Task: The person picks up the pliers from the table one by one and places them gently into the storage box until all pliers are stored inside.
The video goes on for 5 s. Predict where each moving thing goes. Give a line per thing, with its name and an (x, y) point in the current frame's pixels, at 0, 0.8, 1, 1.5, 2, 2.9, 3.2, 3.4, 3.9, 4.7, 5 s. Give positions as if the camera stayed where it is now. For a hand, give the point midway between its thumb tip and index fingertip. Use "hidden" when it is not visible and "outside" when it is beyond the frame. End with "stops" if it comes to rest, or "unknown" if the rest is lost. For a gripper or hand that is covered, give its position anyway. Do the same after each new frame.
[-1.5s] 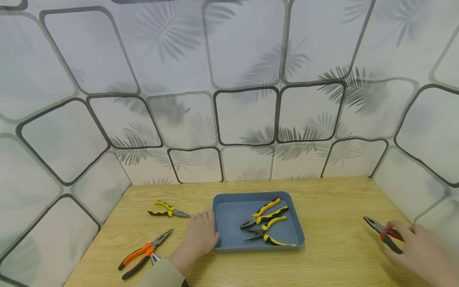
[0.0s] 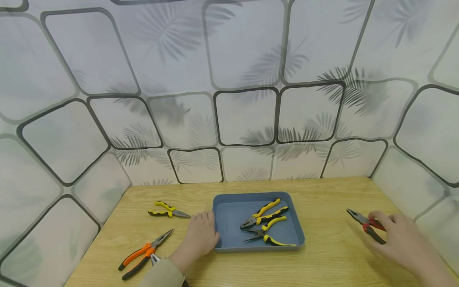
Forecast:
red and black combination pliers: (367, 223) (357, 218) (353, 216) (347, 213) (341, 211) (332, 208) (328, 207) (326, 207) (319, 208) (311, 209) (308, 208)
right hand: (366, 228) (357, 223) (354, 223) (347, 219) (341, 217) (333, 214) (329, 214) (327, 213) (319, 214) (310, 215) (308, 215)

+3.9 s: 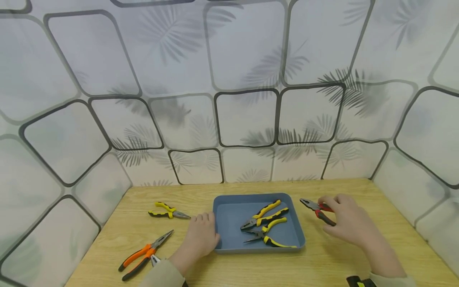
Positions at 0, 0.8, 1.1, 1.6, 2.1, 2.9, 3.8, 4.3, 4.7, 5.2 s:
red and black combination pliers: (319, 209) (311, 210) (309, 209) (304, 210) (297, 212) (290, 213) (282, 214) (274, 212) (270, 211) (266, 211)
right hand: (319, 215) (311, 216) (309, 216) (304, 217) (298, 217) (292, 218) (284, 218) (276, 216) (272, 214) (268, 214)

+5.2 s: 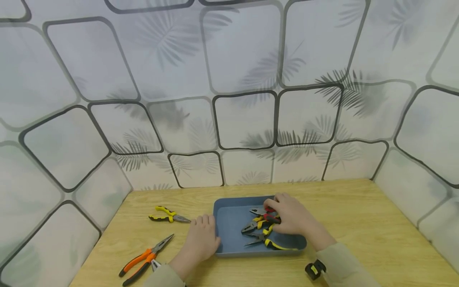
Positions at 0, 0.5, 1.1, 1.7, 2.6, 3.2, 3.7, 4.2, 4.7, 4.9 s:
red and black combination pliers: (267, 214) (264, 214) (261, 211) (258, 208) stops
right hand: (269, 216) (266, 216) (265, 209) (267, 206) (278, 204) (286, 204) (291, 206) (294, 212) stops

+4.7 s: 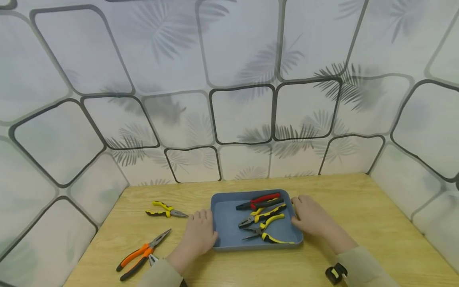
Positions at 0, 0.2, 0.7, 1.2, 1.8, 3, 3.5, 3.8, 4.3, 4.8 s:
left hand: (213, 223) (213, 222) (213, 222) (213, 223) (213, 223) (210, 219) (203, 218) (197, 214) (188, 211) (182, 208)

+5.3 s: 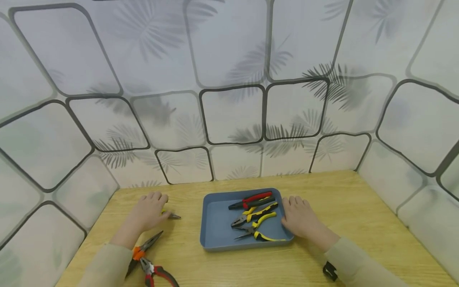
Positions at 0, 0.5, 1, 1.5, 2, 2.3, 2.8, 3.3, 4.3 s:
small yellow and black needle-nose pliers: (172, 216) (172, 216) (172, 216) (172, 216) (159, 212) (160, 217) (157, 229) (158, 224) (162, 218)
left hand: (169, 208) (162, 210) (159, 210) (157, 211) (156, 211) (156, 211) (156, 215) (157, 215) (160, 211)

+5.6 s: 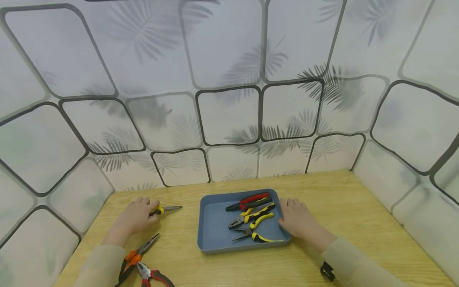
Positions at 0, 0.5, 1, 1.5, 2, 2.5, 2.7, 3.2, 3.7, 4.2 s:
small yellow and black needle-nose pliers: (160, 210) (160, 210) (162, 207) (165, 207) (170, 207) (178, 209) (183, 209) (191, 210) (200, 212) (207, 215)
left hand: (159, 211) (160, 211) (161, 208) (164, 209) (168, 210) (176, 211) (179, 212) (188, 212) (196, 213) (204, 216)

